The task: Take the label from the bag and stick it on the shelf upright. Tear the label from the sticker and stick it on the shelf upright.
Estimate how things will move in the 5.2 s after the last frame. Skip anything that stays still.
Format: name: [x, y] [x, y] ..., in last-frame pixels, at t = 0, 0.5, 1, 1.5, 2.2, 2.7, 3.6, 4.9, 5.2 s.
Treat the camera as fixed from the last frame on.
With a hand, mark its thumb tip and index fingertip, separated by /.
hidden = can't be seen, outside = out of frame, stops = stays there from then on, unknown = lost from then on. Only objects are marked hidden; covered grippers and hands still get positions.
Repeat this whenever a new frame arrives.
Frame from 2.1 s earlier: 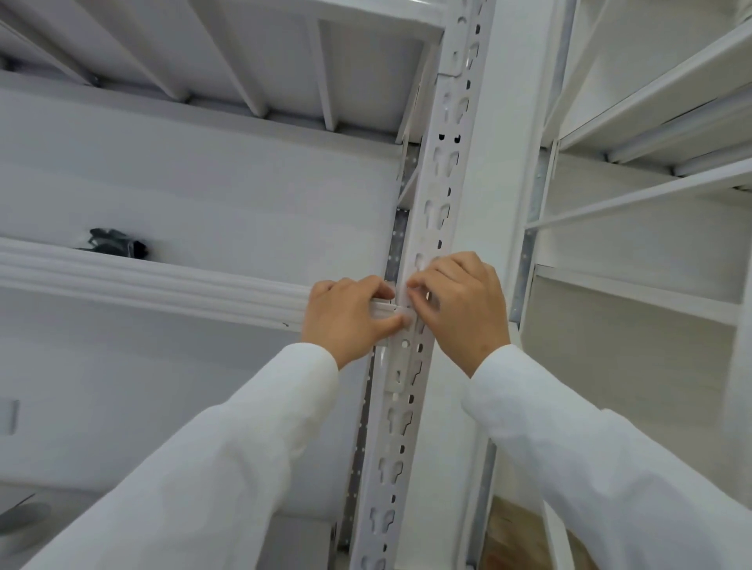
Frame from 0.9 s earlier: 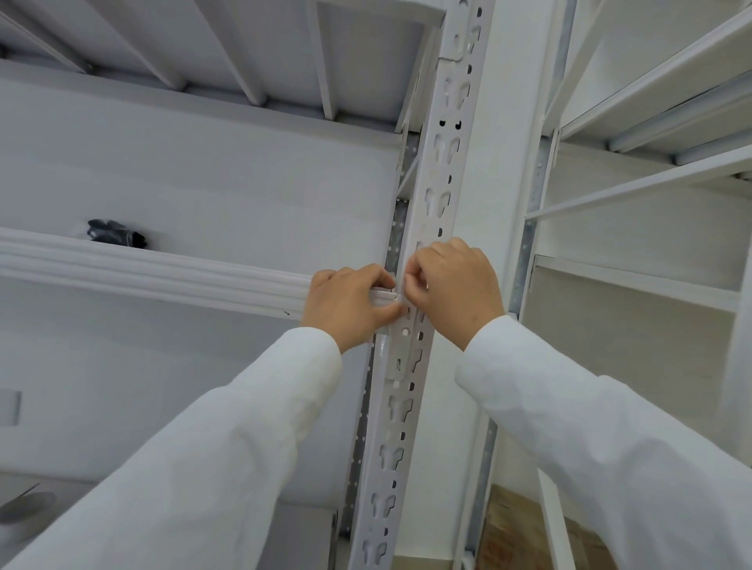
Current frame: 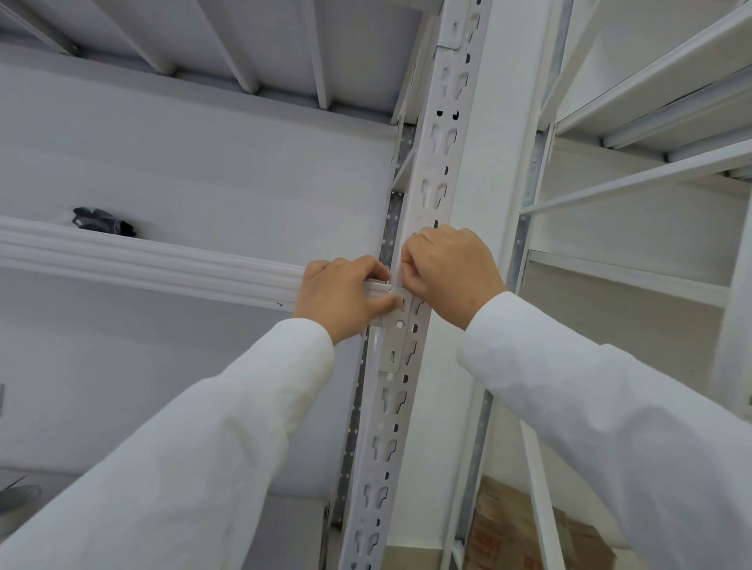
left hand: [402, 288]/[389, 271] [403, 287]/[387, 270] [404, 288]/[388, 270] [402, 285]/[388, 268] [401, 285]/[388, 270] [399, 285]/[387, 268] [292, 399]/[301, 392] [146, 509]/[149, 516] [140, 514]/[146, 521]
right hand: [411, 256]/[419, 269] [411, 266]/[415, 266] [411, 261]/[413, 270] [416, 266]/[411, 262] [409, 271]/[411, 280] [412, 262]/[416, 270] [329, 335]/[331, 336] [225, 537]/[236, 545] outside

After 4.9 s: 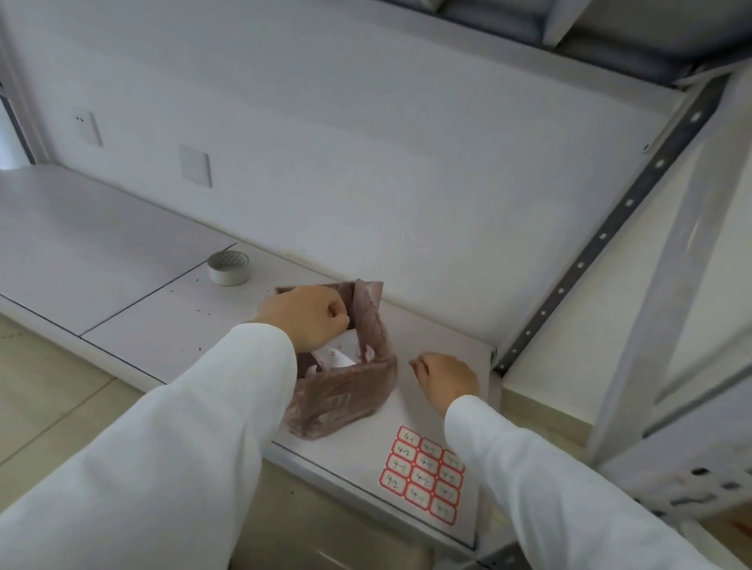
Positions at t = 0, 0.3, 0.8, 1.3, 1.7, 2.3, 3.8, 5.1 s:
sheet of red-bordered labels: [423, 475] [423, 475] [425, 371] [453, 383] [434, 394] [416, 412] outside hidden
single red-bordered label marked 4-1: [409, 436] [409, 436] [414, 324] [417, 327] [420, 330] hidden hidden hidden
left hand: [345, 315]/[348, 323] [340, 319]/[345, 327] [397, 333]/[399, 306] [461, 310]/[456, 307] [407, 303]/[401, 324] [383, 323]/[374, 334] unknown
right hand: [411, 359]/[419, 368] [400, 469]/[423, 430] [424, 329]/[421, 338] [459, 304]/[446, 320] [440, 331]/[434, 348] [434, 370]/[435, 389] unknown

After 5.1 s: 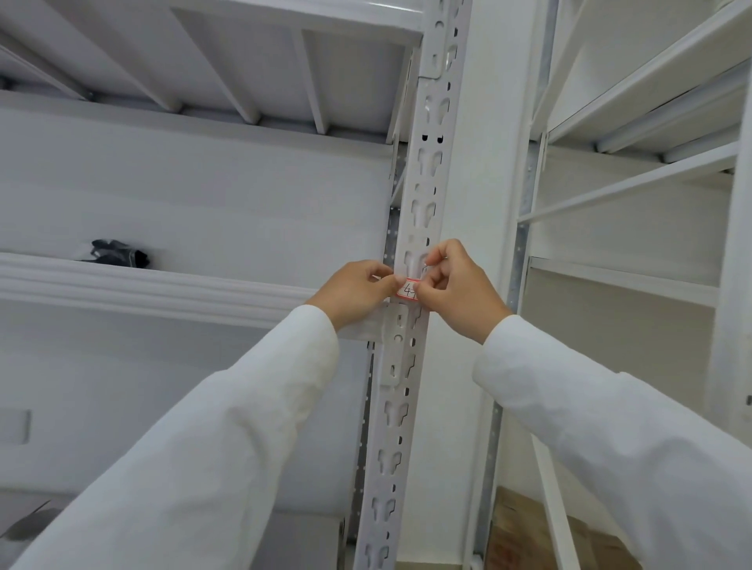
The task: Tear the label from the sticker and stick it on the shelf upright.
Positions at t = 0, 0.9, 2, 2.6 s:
left hand: [403, 275]/[401, 280] [412, 264]/[400, 281] [407, 297]/[400, 284] [409, 280]/[401, 282]
right hand: [406, 283]/[425, 265] [416, 275]/[434, 270] [399, 275]/[410, 292] [400, 300]/[408, 297]

